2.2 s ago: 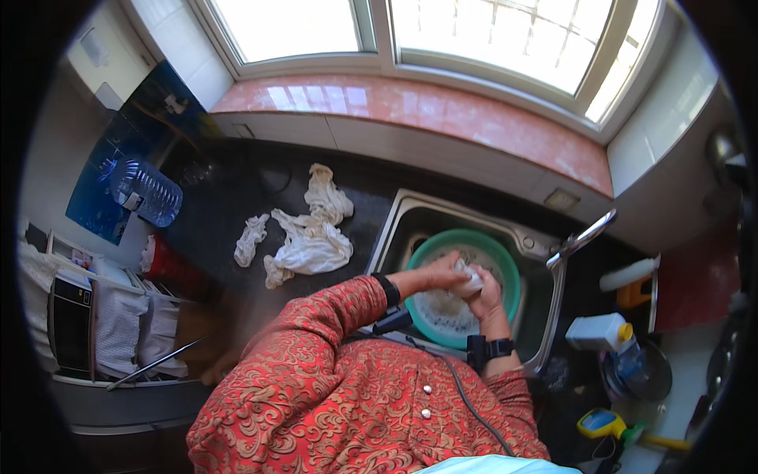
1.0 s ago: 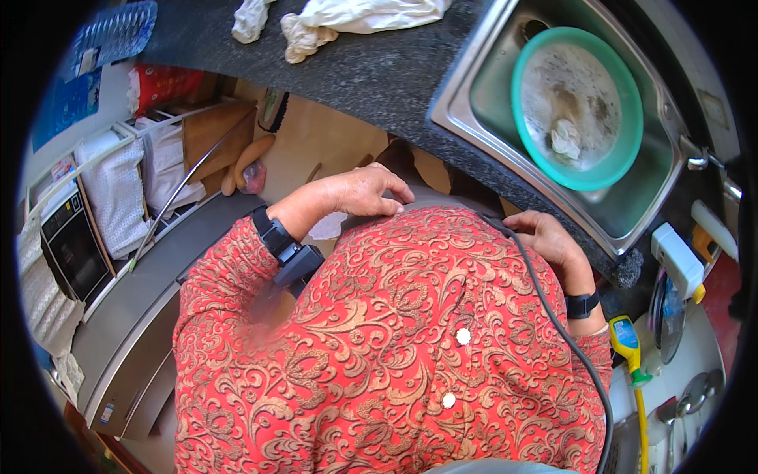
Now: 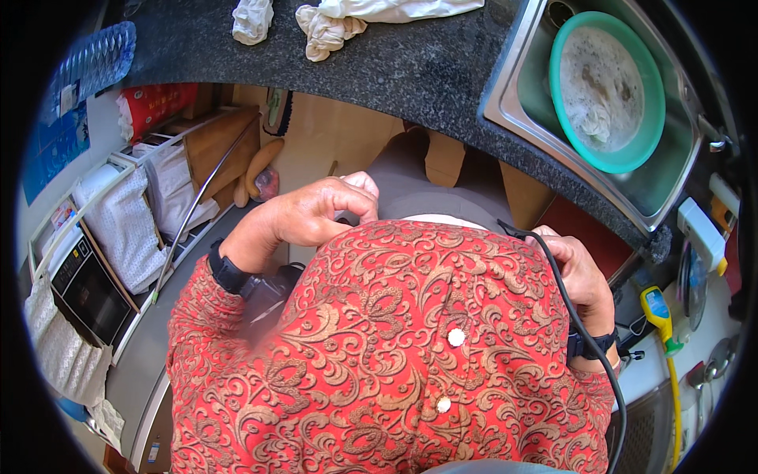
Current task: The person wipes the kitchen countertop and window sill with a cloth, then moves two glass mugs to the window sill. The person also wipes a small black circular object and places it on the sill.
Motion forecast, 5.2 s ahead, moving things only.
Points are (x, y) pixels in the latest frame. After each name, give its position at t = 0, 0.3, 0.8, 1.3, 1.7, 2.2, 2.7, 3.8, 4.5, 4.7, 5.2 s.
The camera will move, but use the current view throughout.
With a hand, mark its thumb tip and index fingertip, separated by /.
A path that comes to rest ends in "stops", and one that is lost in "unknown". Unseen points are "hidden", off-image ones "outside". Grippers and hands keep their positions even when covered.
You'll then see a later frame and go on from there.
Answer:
left hand: (364, 244)/(364, 235) (390, 206)/(383, 203) (409, 185)/(406, 172) (405, 178)/(391, 181) (389, 188)/(396, 178) (357, 191)/(371, 181) (337, 177)/(349, 175) (349, 80)/(341, 70) (350, 136)/(345, 132) (321, 136)/(320, 141) (368, 110)/(367, 117)
right hand: (527, 282)/(535, 265) (515, 240)/(516, 239) (519, 221)/(518, 220) (541, 221)/(546, 219) (538, 244)/(529, 223) (543, 247)/(537, 232) (543, 237)/(536, 220) (554, 104)/(564, 97) (503, 202)/(504, 208) (546, 215)/(541, 216) (587, 119)/(594, 106)

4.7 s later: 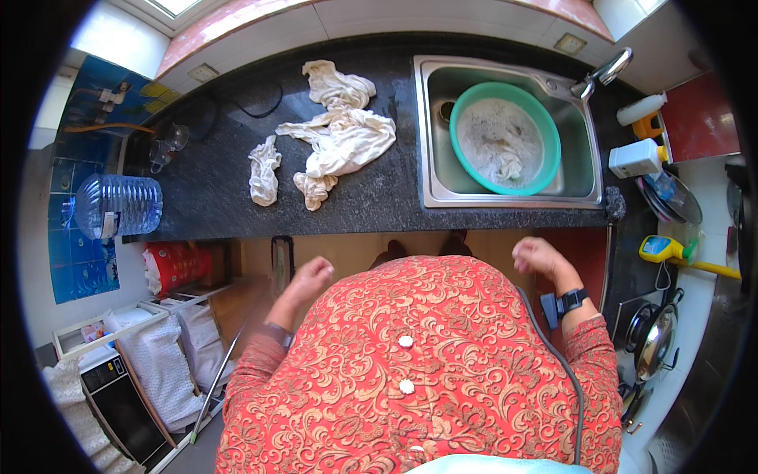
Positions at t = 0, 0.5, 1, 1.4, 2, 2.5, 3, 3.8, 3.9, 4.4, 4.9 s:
white wiping cloth: (507, 166) (506, 167) (492, 154) (512, 116) (518, 116) (515, 120) (508, 65) (574, 15) (572, 22) (548, 23) outside
left hand: (333, 269)/(333, 273) (361, 234)/(361, 241) (476, 134)/(471, 143) (493, 111)/(505, 114) (512, 127)/(507, 129) (506, 123)/(497, 122) (448, 76)/(449, 90) (359, 116)/(338, 105) (358, 117)/(336, 106) (363, 118)/(340, 104) (368, 115)/(345, 99)
right hand: (516, 252)/(513, 256) (512, 171)/(512, 159) (495, 162)/(497, 158) (503, 129)/(509, 113) (520, 105)/(514, 116) (520, 125)/(516, 125) (553, 44)/(542, 39) (587, 1)/(592, 3) (573, 5)/(581, 1) outside outside

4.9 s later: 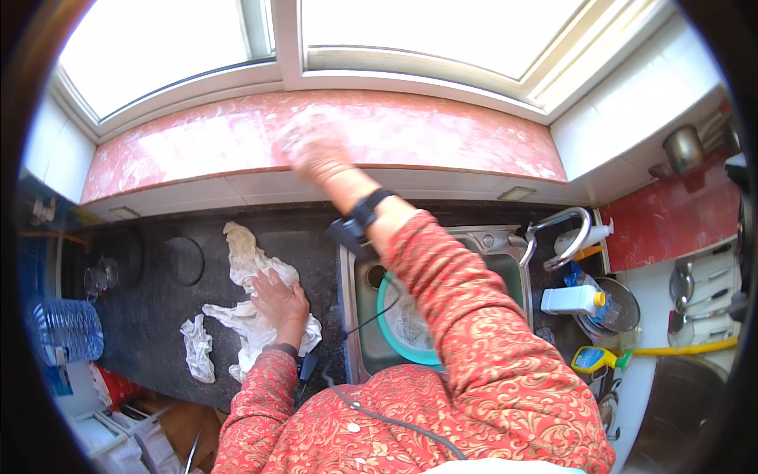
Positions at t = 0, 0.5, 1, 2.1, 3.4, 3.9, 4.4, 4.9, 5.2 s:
white wiping cloth: (302, 133) (482, 112) (531, 133) (167, 199) (502, 160) (252, 207) (469, 193) (253, 207) (428, 187)
right hand: (294, 153)/(290, 147) (502, 81)/(512, 79) (525, 122)/(544, 130) (177, 204)/(169, 184) (485, 170)/(510, 164) (260, 206)/(262, 191) (468, 184)/(474, 191) (279, 183)/(276, 179) (455, 173)/(448, 177)

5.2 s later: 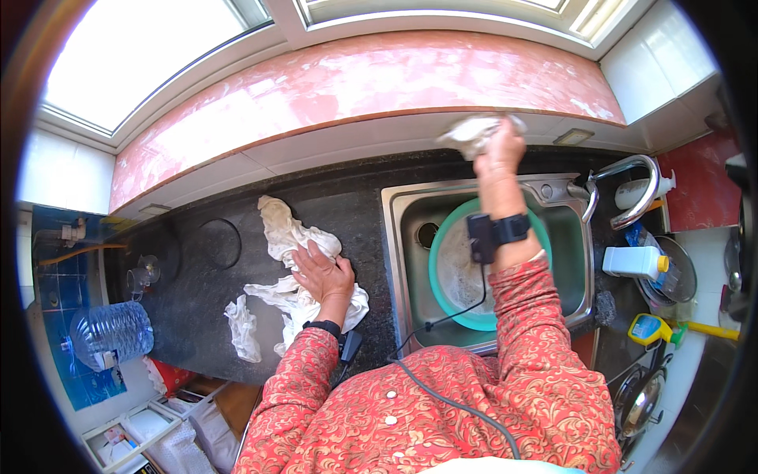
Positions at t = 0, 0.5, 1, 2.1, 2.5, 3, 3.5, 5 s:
white wiping cloth: (474, 133) (254, 174) (480, 143) (568, 140) (518, 156) (545, 133) (588, 126) (475, 81)
left hand: (337, 258)/(308, 241) (347, 255)/(310, 242) (332, 258)/(303, 241) (328, 262)/(299, 244) (322, 259)/(297, 242) (322, 260)/(297, 242) (323, 261)/(297, 242) (342, 256)/(312, 239)
right hand: (502, 115)/(495, 120) (284, 145)/(290, 143) (507, 129)/(500, 131) (591, 127)/(588, 131) (538, 134)/(536, 136) (563, 121)/(561, 126) (603, 120)/(603, 125) (460, 80)/(468, 63)

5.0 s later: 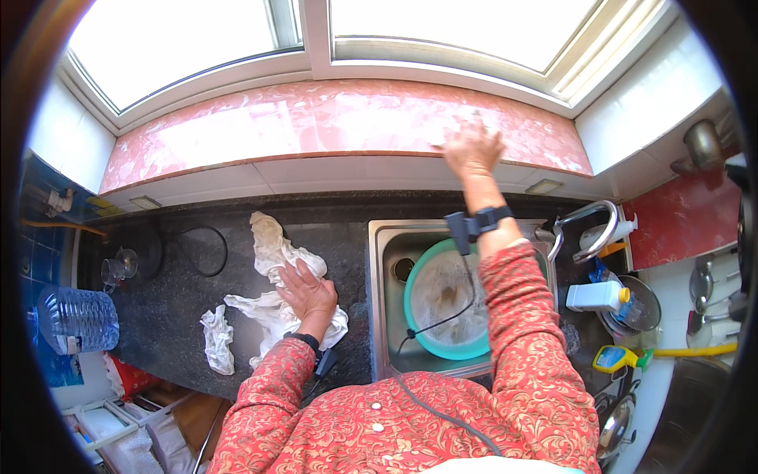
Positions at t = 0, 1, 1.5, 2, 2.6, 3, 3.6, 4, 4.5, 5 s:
white wiping cloth: (464, 133) (519, 100) (406, 69) (338, 74) (510, 106) (410, 83) (322, 71) (348, 64) (343, 62) outside
left hand: (323, 281)/(296, 260) (293, 284)/(284, 262) (296, 285)/(287, 262) (298, 287)/(288, 261) (294, 286)/(286, 260) (300, 283)/(290, 258) (305, 282)/(294, 258) stops
right hand: (451, 131)/(460, 116) (526, 81)/(540, 87) (397, 68)/(416, 57) (329, 84)/(339, 58) (505, 98)/(519, 96) (395, 95)/(409, 89) (320, 73)/(324, 65) (332, 34)/(342, 33) (325, 40)/(333, 37) outside

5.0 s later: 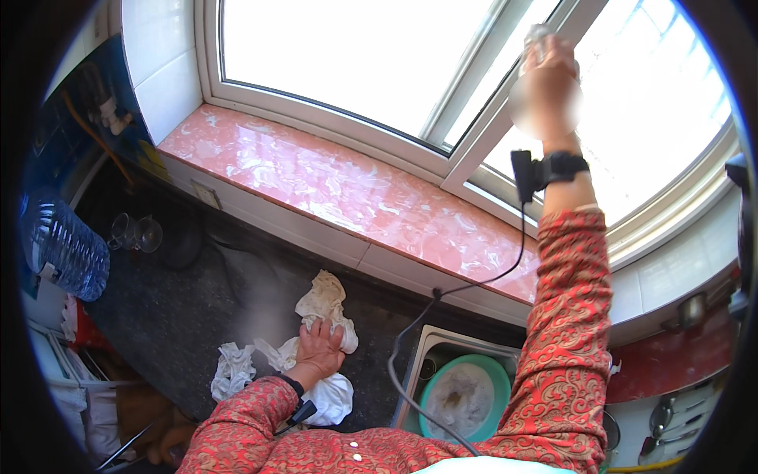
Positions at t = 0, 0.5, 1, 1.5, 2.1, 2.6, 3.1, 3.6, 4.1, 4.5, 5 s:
white wiping cloth: (537, 45) (440, 194) (459, 92) (429, 210) (427, 178) (379, 138) (459, 155) (525, 84) (468, 162) (456, 169) (441, 173)
right hand: (532, 49)/(544, 42) (435, 190)/(437, 181) (460, 69)/(467, 66) (420, 200)/(424, 190) (422, 147)/(429, 143) (384, 139)/(381, 131) (436, 157)/(441, 152) (521, 49)/(519, 46) (463, 128)/(464, 127) (454, 145)/(453, 143) (439, 155)/(440, 153)

